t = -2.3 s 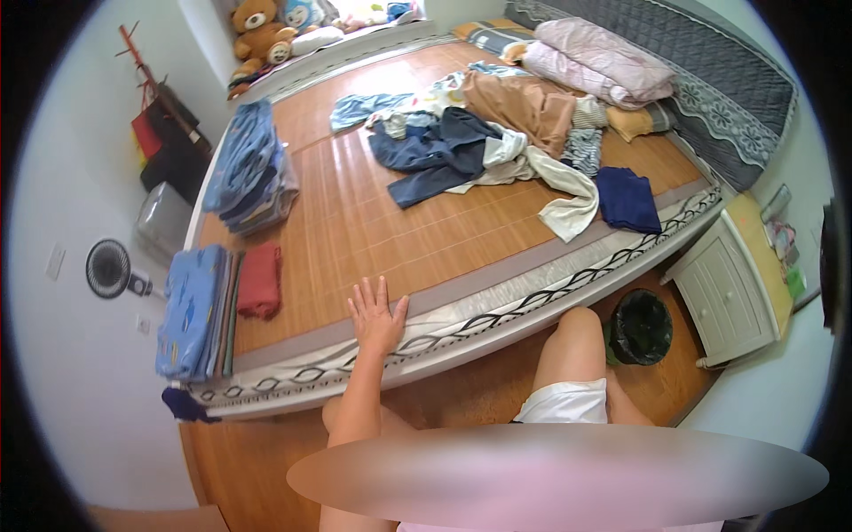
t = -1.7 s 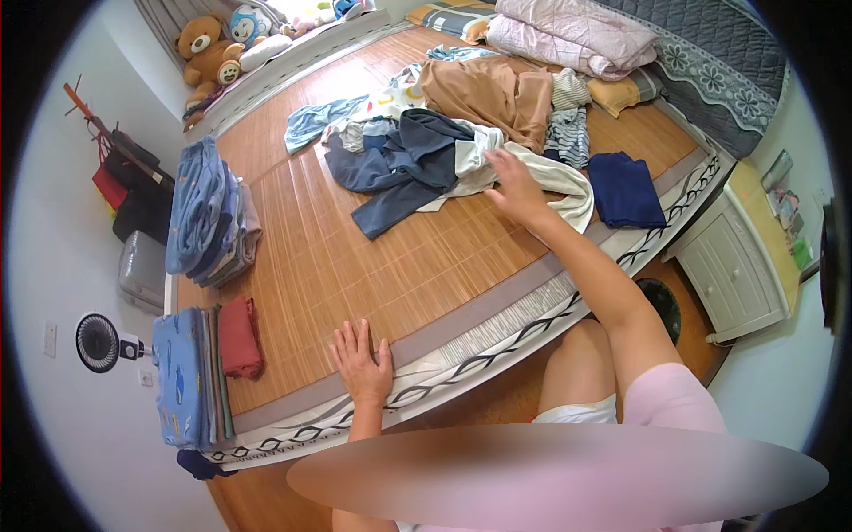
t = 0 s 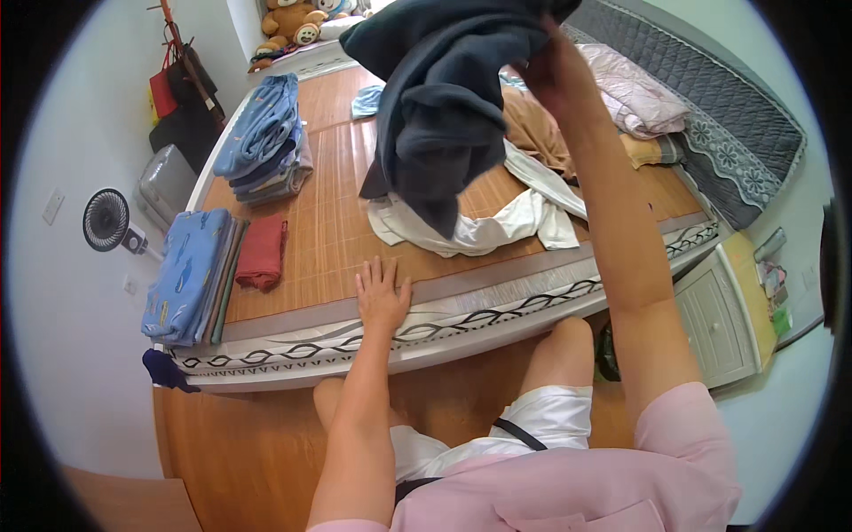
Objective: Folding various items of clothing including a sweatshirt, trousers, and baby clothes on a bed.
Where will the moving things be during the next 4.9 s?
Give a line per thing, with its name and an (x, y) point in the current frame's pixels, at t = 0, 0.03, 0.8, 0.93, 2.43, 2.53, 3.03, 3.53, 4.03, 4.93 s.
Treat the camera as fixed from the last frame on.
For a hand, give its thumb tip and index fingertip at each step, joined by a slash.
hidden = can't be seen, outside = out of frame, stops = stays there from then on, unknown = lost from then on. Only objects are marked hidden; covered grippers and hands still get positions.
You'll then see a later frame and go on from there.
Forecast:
dark blue sweatshirt: (446, 93) (449, 95) (484, 244) (482, 279) (501, 373) (497, 375) (509, 352) (517, 356) (533, 366) (544, 358)
left hand: (410, 281)/(393, 259) (410, 282)/(393, 259) (402, 303)/(406, 275) (346, 306)/(358, 276) (337, 336)/(392, 317) (340, 338)/(390, 320) (349, 336)/(385, 321) (422, 373)/(411, 353) (317, 306)/(304, 283) (176, 350)/(202, 320)
right hand: (548, 3)/outside (548, 14)/(516, 5) (589, 130)/(559, 126) (598, 148)/(580, 144) (544, 270)/(524, 271) (552, 258)/(527, 245) (541, 248)/(531, 236) (571, 247)/(560, 235) (681, 224)/(653, 195) (741, 118)/(722, 108)

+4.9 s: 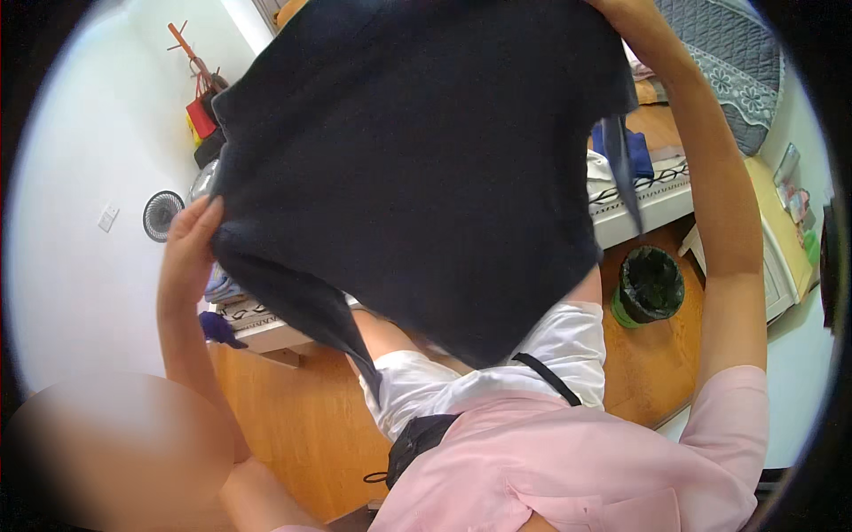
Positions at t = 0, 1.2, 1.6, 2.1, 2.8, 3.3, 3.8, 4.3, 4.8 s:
dark blue sweatshirt: (419, 166) (402, 197) (426, 231) (423, 230) (418, 225) (431, 191) (436, 198) (450, 196) (462, 195)
left hand: (216, 206)/(235, 198) (266, 239)/(259, 228) (361, 312)/(361, 300) (384, 322)/(383, 296) (399, 303)/(402, 275) (374, 250)/(380, 249) (457, 270)/(431, 229) (448, 276)/(436, 226) (458, 261)/(429, 220)
right hand: outside (529, 139)/(518, 127) (540, 246)/(535, 243) (531, 258)/(524, 252) (485, 280)/(459, 274) (458, 209)/(450, 216) (450, 237)/(443, 230) (455, 263)/(443, 232) (465, 256)/(443, 234)

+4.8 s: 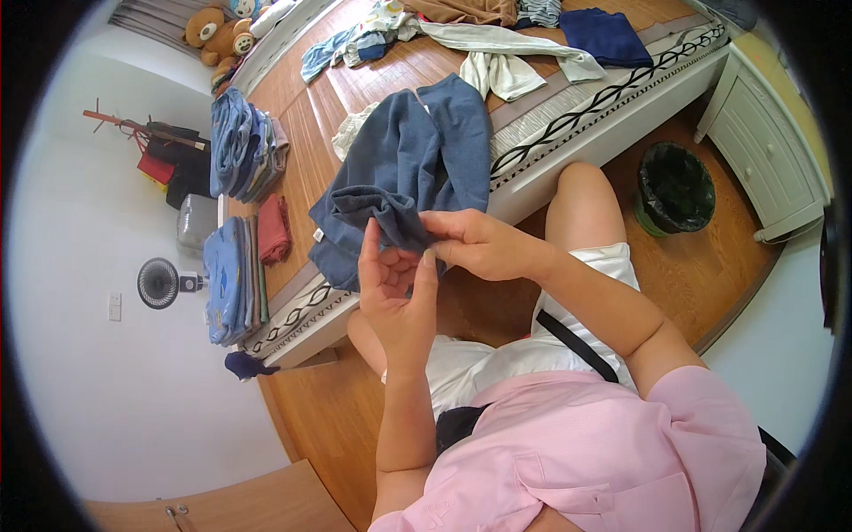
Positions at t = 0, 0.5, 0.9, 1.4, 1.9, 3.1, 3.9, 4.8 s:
dark blue sweatshirt: (406, 173) (408, 170) (414, 164) (278, 181) (230, 255) (213, 286) (190, 344) (236, 236)
left hand: (427, 260)/(376, 220) (428, 264)/(374, 225) (374, 249)/(353, 182) (109, 134)/(101, 103) unknown
right hand: (434, 251)/(398, 233) (426, 254)/(398, 215) (393, 247)/(362, 226) (351, 135)/(342, 98) (427, 230)/(392, 190) (432, 292)/(388, 260) (373, 323)/(367, 303) (495, 74)/(497, 57)

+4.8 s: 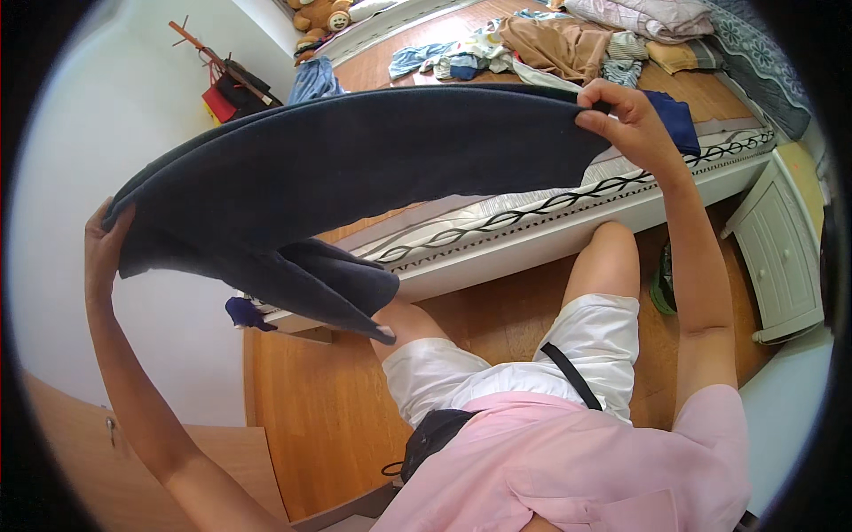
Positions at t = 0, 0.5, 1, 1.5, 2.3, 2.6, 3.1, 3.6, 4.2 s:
dark blue sweatshirt: (339, 166) (350, 192) (329, 25) (403, 227) (416, 213) (419, 213) (421, 197) (418, 203) (406, 214)
cream white trousers: (549, 77) (549, 77) (549, 77) (549, 77) (533, 126) (530, 114) (493, 113) stops
left hand: (131, 202)/(134, 204) (174, 175)/(173, 180) (199, 60)/(196, 66) (317, 246)/(302, 192) (211, 368)/(209, 350) (216, 361)/(205, 345) (233, 361)/(226, 340) (215, 370)/(213, 357) (217, 368)/(217, 347)
right hand: (581, 123)/(585, 112) (569, 165)/(558, 138) unknown

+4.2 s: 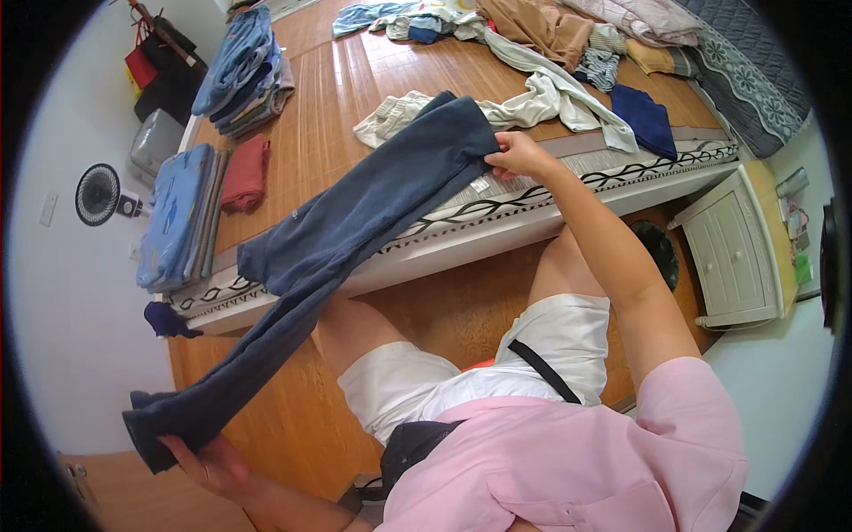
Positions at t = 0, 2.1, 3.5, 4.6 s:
dark blue sweatshirt: (366, 206) (391, 160) (417, 184) (433, 165)
cream white trousers: (519, 106) (433, 114) (513, 50) (513, 50)
left hand: (158, 437)/(148, 401) (299, 386)/(301, 370) (282, 193)/(281, 188) (358, 173)/(339, 149)
right hand: (485, 158)/(483, 155) (468, 91)/(470, 79) (552, 100)/(549, 102) (531, 108)/(537, 94)

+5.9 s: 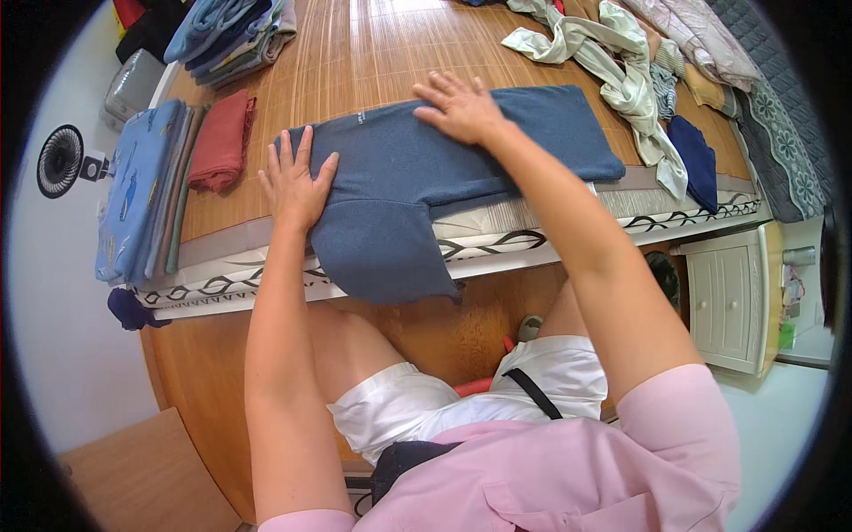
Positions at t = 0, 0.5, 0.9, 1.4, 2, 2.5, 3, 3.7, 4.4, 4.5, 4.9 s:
dark blue sweatshirt: (433, 160) (428, 154) (424, 149) (437, 162) (425, 153) (425, 164) (462, 189) (434, 152) (435, 148) (419, 146) (427, 145)
right hand: (418, 117)/(419, 84) (589, 130)/(597, 104) (547, 202)/(545, 164) (484, 298)/(486, 273) (442, 341)/(434, 324) (463, 392)/(460, 387) (349, 433)/(316, 413) (558, 118)/(536, 112) (499, 30)/(503, 29) outside outside

